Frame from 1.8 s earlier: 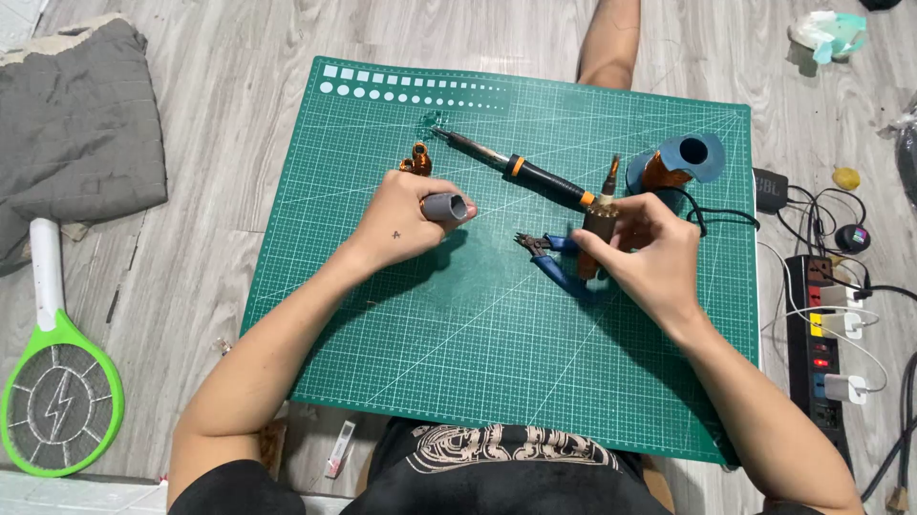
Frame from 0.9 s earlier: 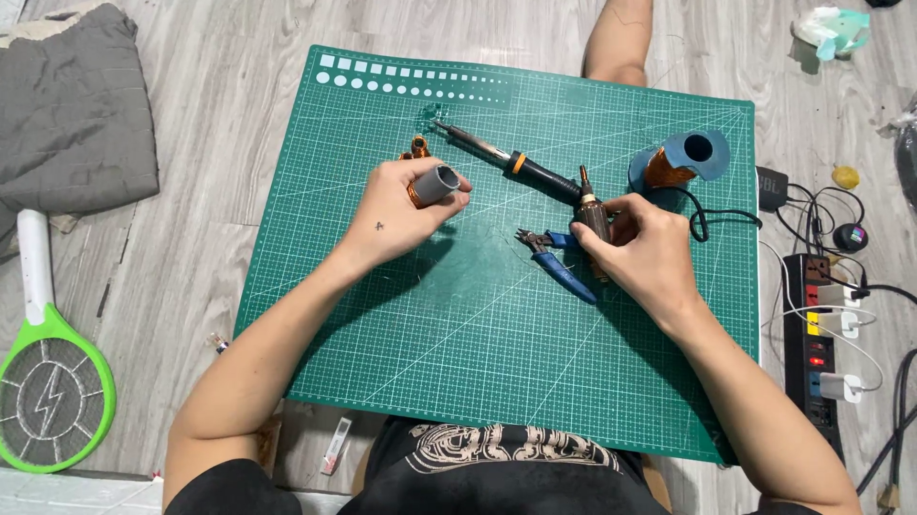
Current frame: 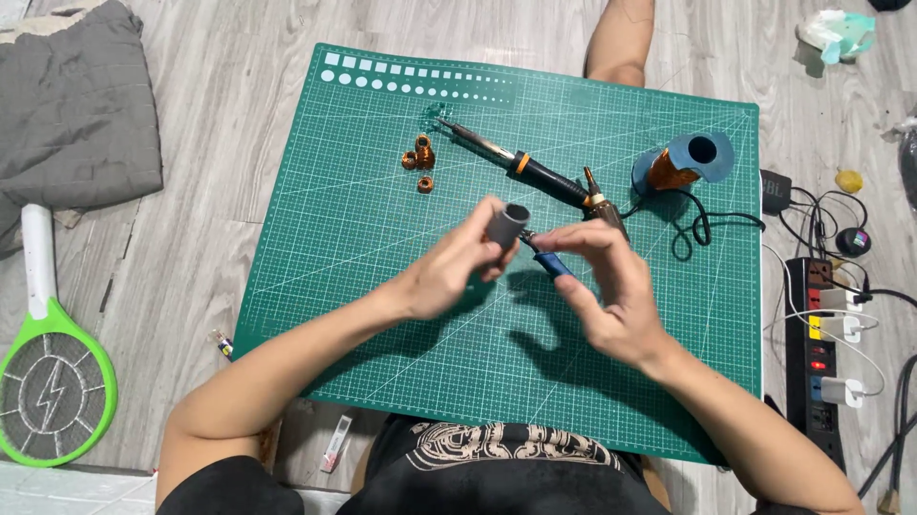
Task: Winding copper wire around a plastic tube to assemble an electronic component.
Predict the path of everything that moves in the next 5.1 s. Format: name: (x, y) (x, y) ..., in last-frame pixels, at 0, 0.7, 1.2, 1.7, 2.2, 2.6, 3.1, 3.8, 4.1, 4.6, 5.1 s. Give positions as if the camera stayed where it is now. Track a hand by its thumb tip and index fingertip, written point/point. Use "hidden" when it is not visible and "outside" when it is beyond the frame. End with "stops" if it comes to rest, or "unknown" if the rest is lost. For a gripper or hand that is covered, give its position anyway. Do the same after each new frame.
grey plastic tube with copper winding: (504, 229) (504, 219) (477, 190) (523, 290) (520, 254) (516, 234) (520, 274) (540, 273) (524, 302) (532, 256) (507, 258)
left hand: (497, 250)/(511, 237) (509, 242)/(499, 217) (477, 197)/(478, 190) (511, 301)/(532, 282) (528, 275)/(524, 248) (511, 254)/(516, 223) (526, 296)/(539, 257) (519, 273)/(537, 253) (522, 314)/(540, 282) (510, 251)/(527, 232) (507, 270)/(518, 254)
right hand: (553, 280)/(559, 247) (540, 289)/(520, 284) (570, 275)/(549, 267) (578, 247)/(570, 237) (554, 282)/(568, 282) (555, 295)/(523, 272) (551, 277)/(562, 272) (559, 283)/(550, 275) (555, 277)/(554, 270) (560, 279)/(547, 273) (565, 264)/(564, 249)

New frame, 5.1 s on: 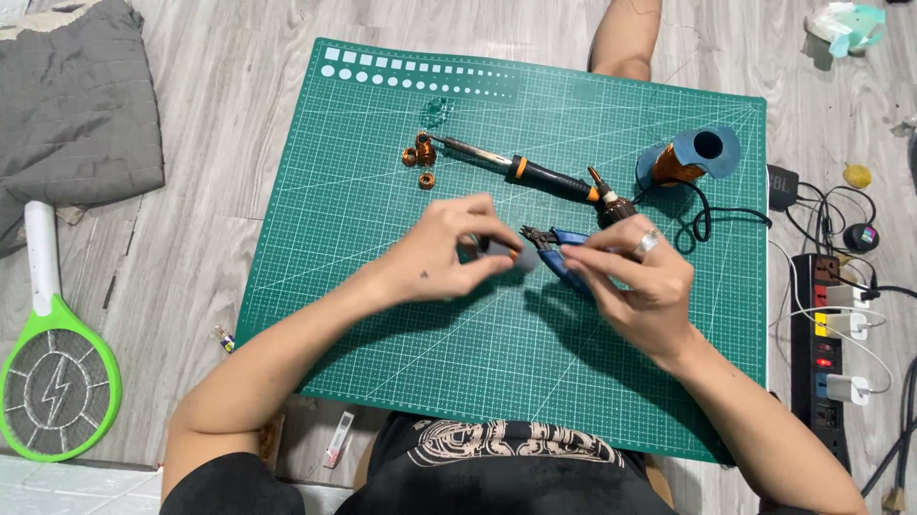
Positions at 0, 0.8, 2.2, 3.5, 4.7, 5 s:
grey plastic tube with copper winding: (509, 255) (435, 162) (440, 166) (487, 190) (478, 231) (466, 257)
left hand: (509, 267)/(520, 251) (438, 174)/(450, 158) (453, 167)/(453, 151) (473, 183)/(484, 193) (474, 231)/(483, 231) (499, 256)/(489, 264)
right hand: (567, 261)/(566, 245) (577, 249)/(554, 235) (588, 263)/(569, 250) (550, 298)/(518, 286) (578, 274)/(570, 261) (597, 238)/(597, 225)

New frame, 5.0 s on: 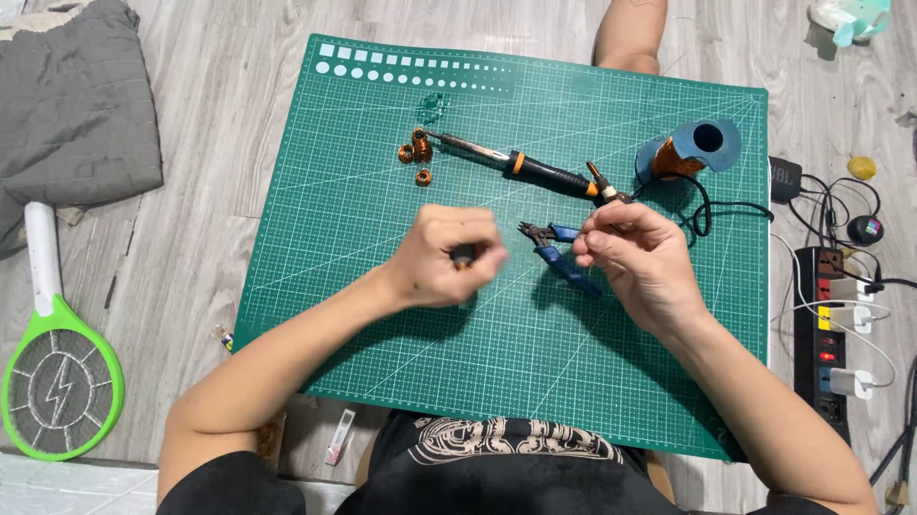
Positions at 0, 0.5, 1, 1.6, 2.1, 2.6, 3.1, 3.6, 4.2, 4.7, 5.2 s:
grey plastic tube with copper winding: (464, 255) (500, 308) (482, 291) (483, 282) (482, 281) (478, 271) (482, 279) (472, 259) (457, 254) (443, 249) (480, 207)
left hand: (497, 253)/(488, 261) (560, 296)/(562, 287) (523, 235)/(514, 261) (527, 236)/(515, 257) (525, 237)/(512, 256) (514, 225)/(506, 243) (524, 257)/(518, 259) (510, 245)/(505, 249) (503, 234)/(503, 233) (460, 217)/(478, 212) (488, 208)/(508, 176)
right hand: (597, 234)/(596, 221) (575, 243)/(582, 250) (571, 242)/(574, 228) (589, 239)/(588, 228) (601, 232)/(593, 223) (656, 209)/(644, 188) (632, 220)/(632, 171) (616, 241)/(616, 185) (644, 224)/(637, 174) (659, 215)/(649, 199) (676, 236)/(674, 210)

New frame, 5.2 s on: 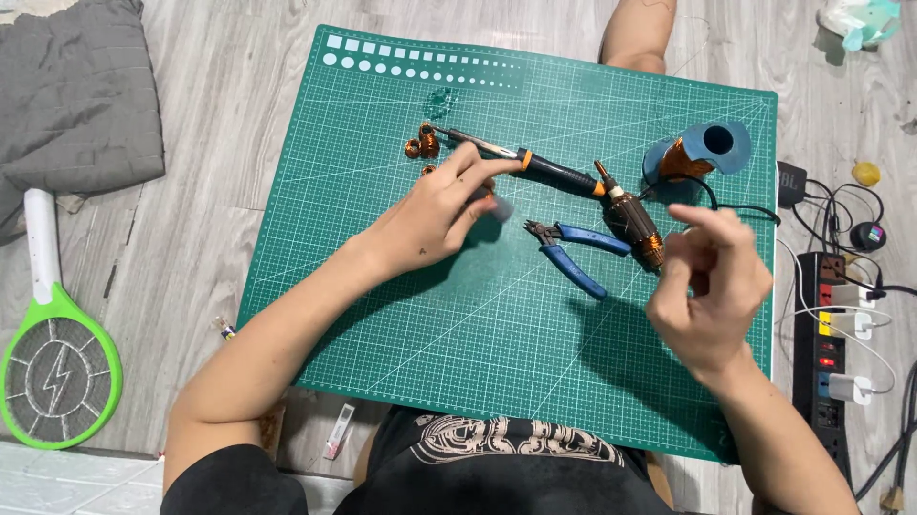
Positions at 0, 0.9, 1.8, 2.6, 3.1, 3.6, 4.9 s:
grey plastic tube with copper winding: (487, 205) (525, 245) (528, 226) (531, 239) (542, 254) (536, 242) (521, 269)
left hand: (495, 206)/(516, 173) (501, 220)/(517, 212) (519, 231)/(529, 210) (526, 262)/(542, 237) (524, 245)/(541, 219) (532, 263)/(545, 228) (526, 287)/(528, 271)
right hand: (685, 238)/(683, 212) (572, 284)/(555, 264) (548, 304)/(522, 272) (544, 291)/(532, 254) (563, 282)/(556, 283) (548, 287)/(538, 256) (580, 251)/(597, 222)

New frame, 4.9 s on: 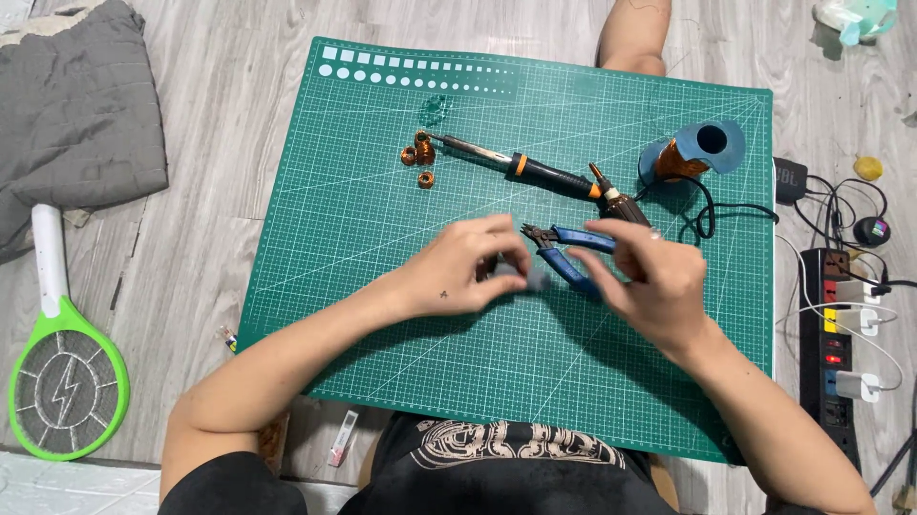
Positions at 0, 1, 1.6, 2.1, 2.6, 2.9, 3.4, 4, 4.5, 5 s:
grey plastic tube with copper winding: (519, 272) (533, 254) (529, 244) (547, 262) (536, 285) (539, 252) (553, 254) (546, 254) (529, 265) (488, 248)
left hand: (524, 290)/(526, 274) (516, 249)/(527, 227) (535, 259)/(539, 236) (531, 244)/(552, 243) (540, 283)/(557, 249) (538, 265)/(547, 242) (534, 243)/(557, 226) (545, 265)/(554, 251) (552, 284)/(545, 266) (534, 254)/(535, 235)
right hand: (577, 253)/(594, 224) (563, 293)/(554, 289) (556, 280)/(544, 262) (576, 261)/(557, 239) (556, 266)/(567, 256) (555, 269)/(555, 253) (567, 271)/(570, 258) (560, 277)/(562, 259) (604, 239)/(643, 217) (619, 226)/(660, 223)

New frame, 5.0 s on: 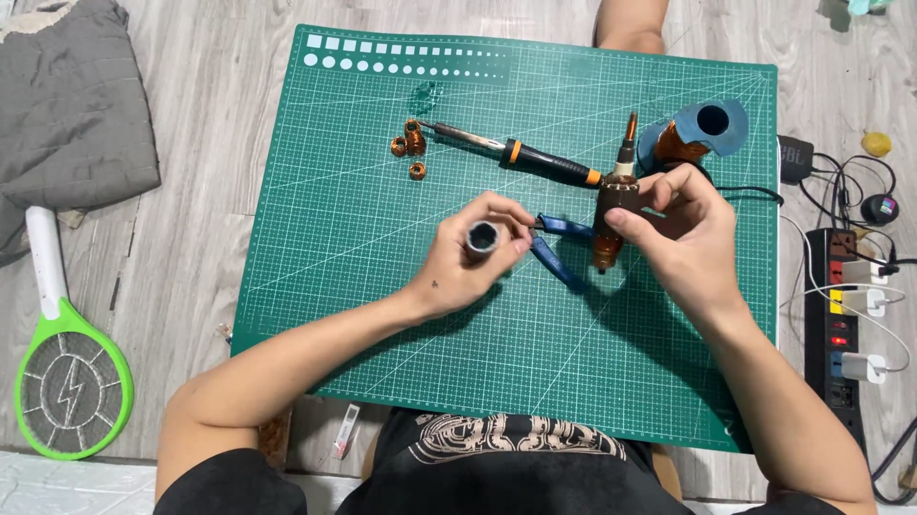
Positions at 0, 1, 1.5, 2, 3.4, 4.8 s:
grey plastic tube with copper winding: (480, 240) (498, 215) (515, 214) (524, 247) (481, 191) (411, 145)
motor armature with copper windings: (618, 200) (654, 172) (648, 175) (616, 190) (674, 175) (691, 171)
left hand: (528, 246)/(528, 226) (505, 214)/(525, 209) (517, 234)/(524, 213) (531, 245)/(551, 235) (487, 191)/(513, 158) (386, 116)/(440, 87)
right hand: (616, 214)/(658, 210) (653, 182)/(682, 187) (649, 184)/(676, 187) (616, 200)/(645, 200) (685, 180)/(703, 197) (725, 168)/(693, 161)

